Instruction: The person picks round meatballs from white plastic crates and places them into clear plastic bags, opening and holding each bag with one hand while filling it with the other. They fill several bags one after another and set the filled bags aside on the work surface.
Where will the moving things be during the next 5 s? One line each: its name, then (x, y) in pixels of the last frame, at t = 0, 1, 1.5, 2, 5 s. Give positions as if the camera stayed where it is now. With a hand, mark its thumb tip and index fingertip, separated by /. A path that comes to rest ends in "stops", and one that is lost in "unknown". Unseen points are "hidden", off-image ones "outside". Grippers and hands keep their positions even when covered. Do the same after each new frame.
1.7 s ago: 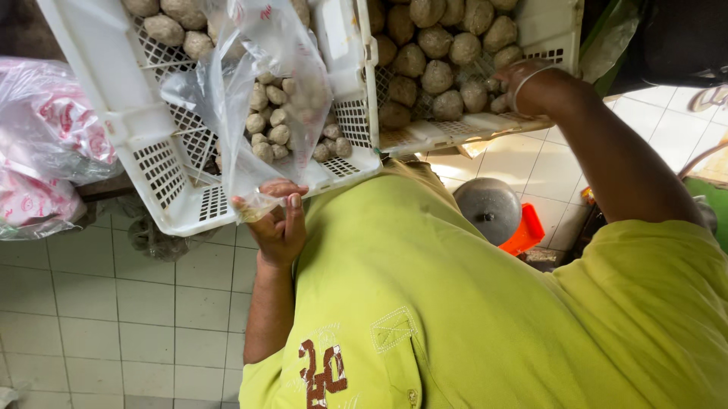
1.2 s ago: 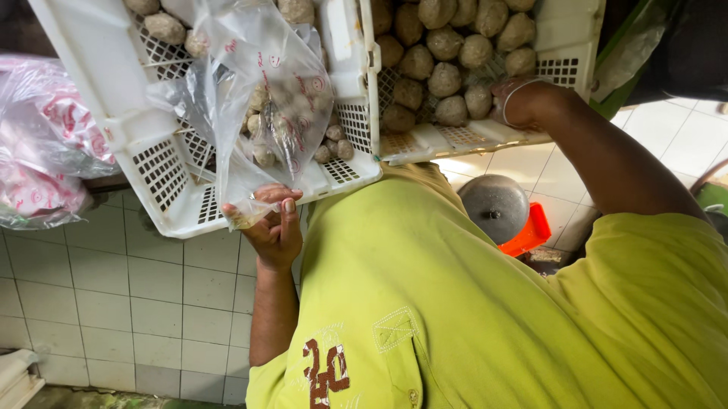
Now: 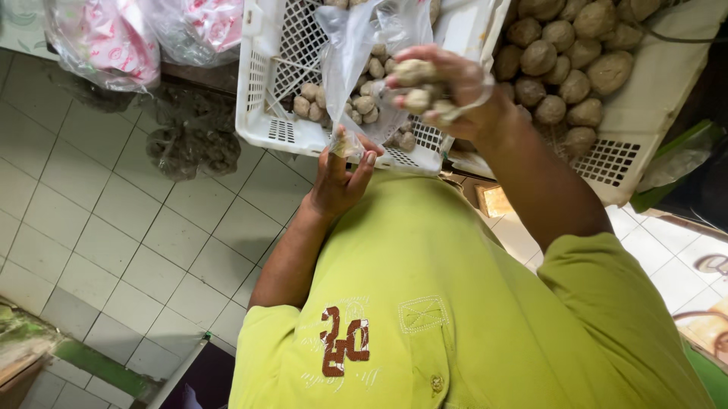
clear plastic bag with red print: (366, 74) (380, 74) (377, 70) (361, 53) hidden
left hand: (369, 155)/(338, 124) (361, 150)/(327, 125) (376, 147)/(345, 117) (400, 145)/(398, 131) (538, 377)/(561, 312)
right hand: (433, 54)/(404, 66) (437, 142)/(419, 131) (478, 133)/(467, 117) (463, 105)/(466, 77) outside

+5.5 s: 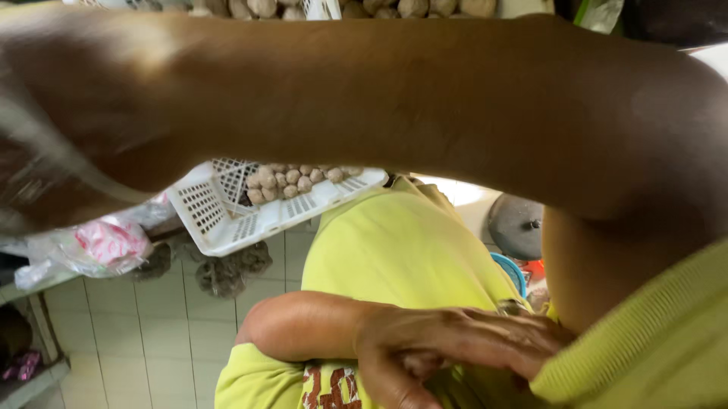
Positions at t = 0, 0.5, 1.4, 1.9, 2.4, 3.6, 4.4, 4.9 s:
left hand: outside/(527, 370) (500, 356)/(566, 391) (245, 201)/(230, 193) (242, 202)/(235, 204) (236, 199)/(231, 198) (238, 191)/(233, 190) (229, 187)/(192, 178) (230, 183)/(193, 171)

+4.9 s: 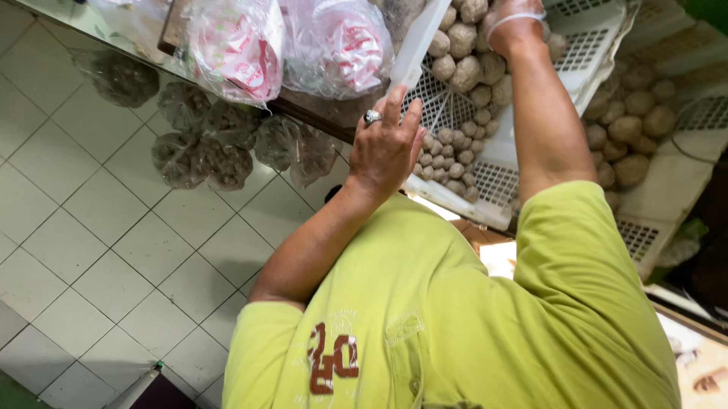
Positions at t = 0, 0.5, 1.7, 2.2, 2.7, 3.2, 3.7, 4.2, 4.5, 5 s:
pack of pink-printed plastic bags: (235, 50) (235, 50) (239, 55) (250, 49) (248, 62) (249, 64) (242, 61) (245, 60) (241, 55) (239, 48)
left hand: (423, 132)/(417, 100) (413, 134)/(404, 107) (231, 76)/(231, 58) (244, 32)/(238, 49) (248, 41)/(240, 26) (233, 29)/(236, 18) (227, 26)/outside (247, 44)/(194, 7) (241, 38)/(204, 3) (237, 30)/(221, 6)

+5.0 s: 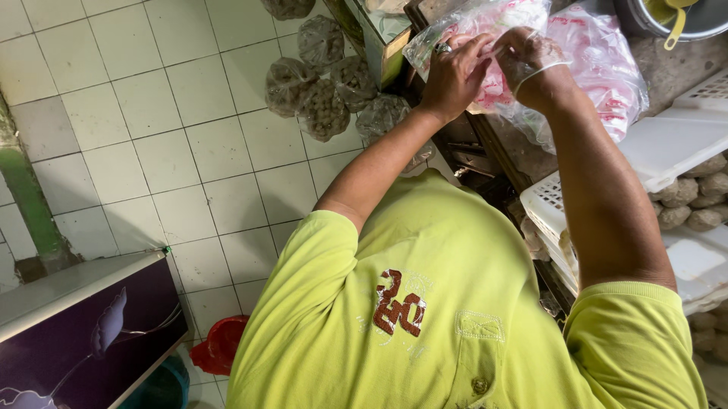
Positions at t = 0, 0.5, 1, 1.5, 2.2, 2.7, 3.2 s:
clear plastic bag with red print: hidden (538, 57) (550, 81) (564, 76) (641, 186) (676, 304) (611, 269)
pack of pink-printed plastic bags: (483, 57) (497, 55) (510, 55) (506, 58) (535, 41) (516, 44) (516, 44)
left hand: (505, 46)/(505, 17) (520, 45)/(522, 10) (509, 49)/(527, 28) (508, 42)/(523, 23) (543, 24)/(552, 4) (638, 342)/(663, 330) (659, 322)/(663, 286)
right hand: (495, 48)/(494, 44) (566, 36)/(566, 48) (534, 116)/(527, 114) (555, 92)/(555, 110) outside outside/(723, 303) (650, 314)/(652, 300)

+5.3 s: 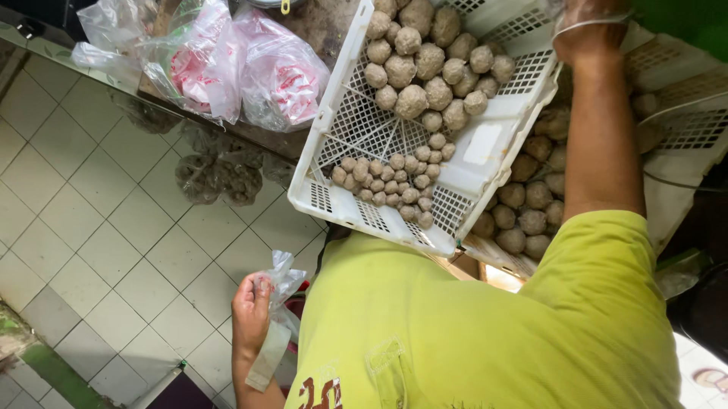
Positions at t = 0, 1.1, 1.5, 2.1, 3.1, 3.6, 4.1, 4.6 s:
clear plastic bag with red print: (279, 307) (328, 251) (340, 256) (395, 219) (382, 171) (374, 141) (375, 151) (376, 152)
left hand: (267, 279)/(273, 277) (317, 276)/(333, 229) (340, 241)/(355, 232) (407, 233)/(406, 221) (353, 165)/(356, 144) (334, 188)/(347, 153) (351, 195)/(352, 171) (354, 182)/(352, 163)

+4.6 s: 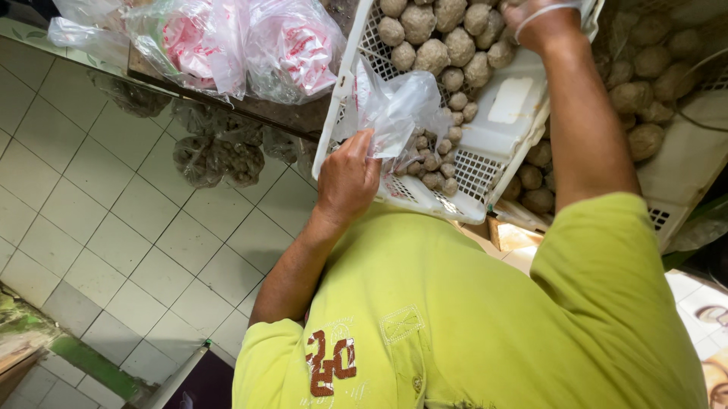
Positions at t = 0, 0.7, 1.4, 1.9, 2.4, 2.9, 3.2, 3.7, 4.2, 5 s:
clear plastic bag with red print: (398, 116) (388, 111) (393, 120) (391, 123) (396, 141) (404, 140) (394, 143) (401, 137) (392, 139) (395, 142)
left hand: (376, 151)/(372, 130) (387, 134)/(392, 112) (359, 108)/(367, 88) (372, 104)/(383, 82) (356, 131)/(359, 100) (369, 120)/(367, 85) (367, 128)/(364, 91) (363, 133)/(368, 105) (365, 123)/(371, 101) (367, 125)/(358, 87)

